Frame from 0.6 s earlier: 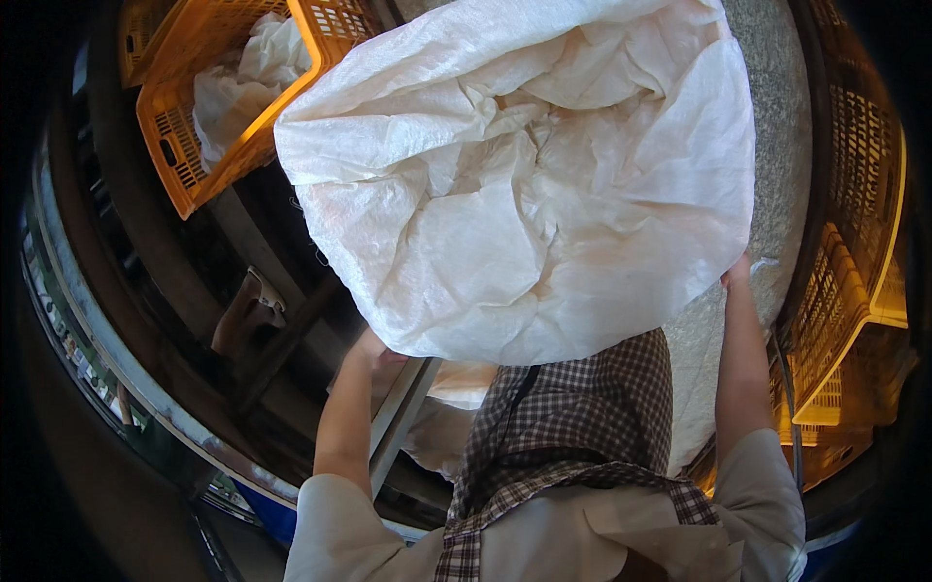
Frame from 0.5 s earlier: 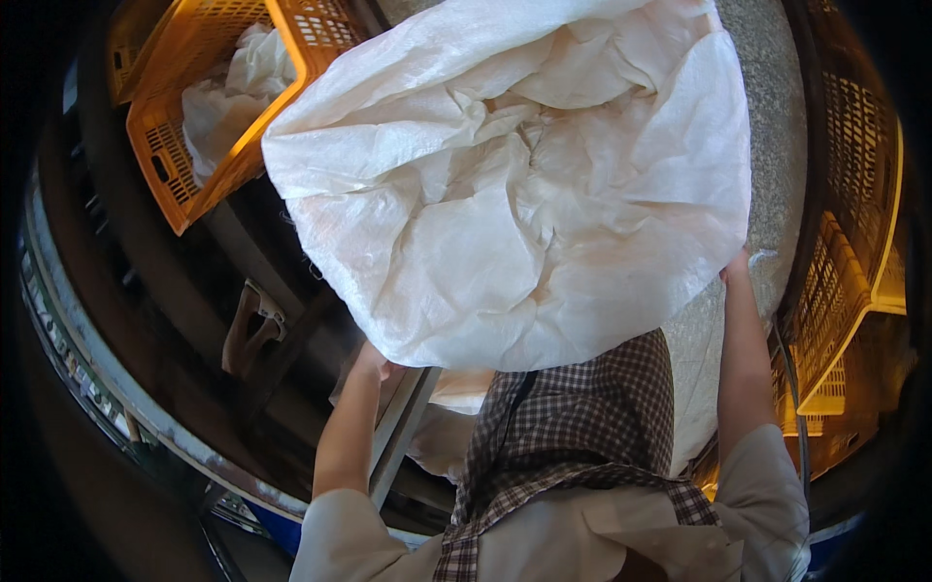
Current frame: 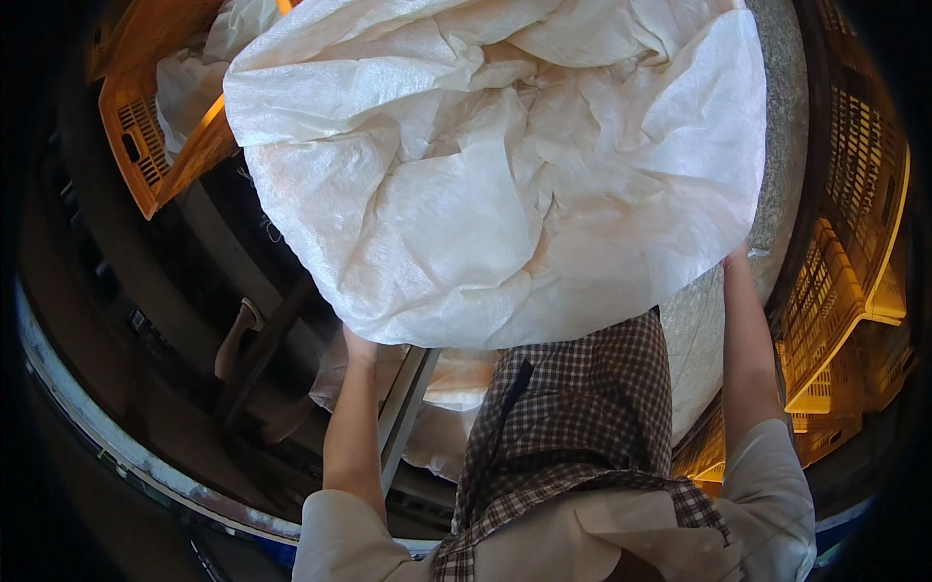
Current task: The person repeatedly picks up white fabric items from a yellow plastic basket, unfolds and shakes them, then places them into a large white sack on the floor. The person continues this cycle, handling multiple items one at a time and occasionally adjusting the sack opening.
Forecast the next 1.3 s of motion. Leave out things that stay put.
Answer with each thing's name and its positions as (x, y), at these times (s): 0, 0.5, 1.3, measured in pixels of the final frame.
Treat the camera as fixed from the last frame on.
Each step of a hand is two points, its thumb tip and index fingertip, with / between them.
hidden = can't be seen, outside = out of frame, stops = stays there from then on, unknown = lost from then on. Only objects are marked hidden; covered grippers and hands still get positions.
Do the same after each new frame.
large white woven sack: (502, 157) (498, 164) (514, 140)
left hand: (368, 300)/(354, 291) (343, 264)/(331, 264) (428, 195)/(425, 162)
right hand: (720, 208)/(713, 202) (723, 202)/(718, 197) (668, 160)/(668, 132)

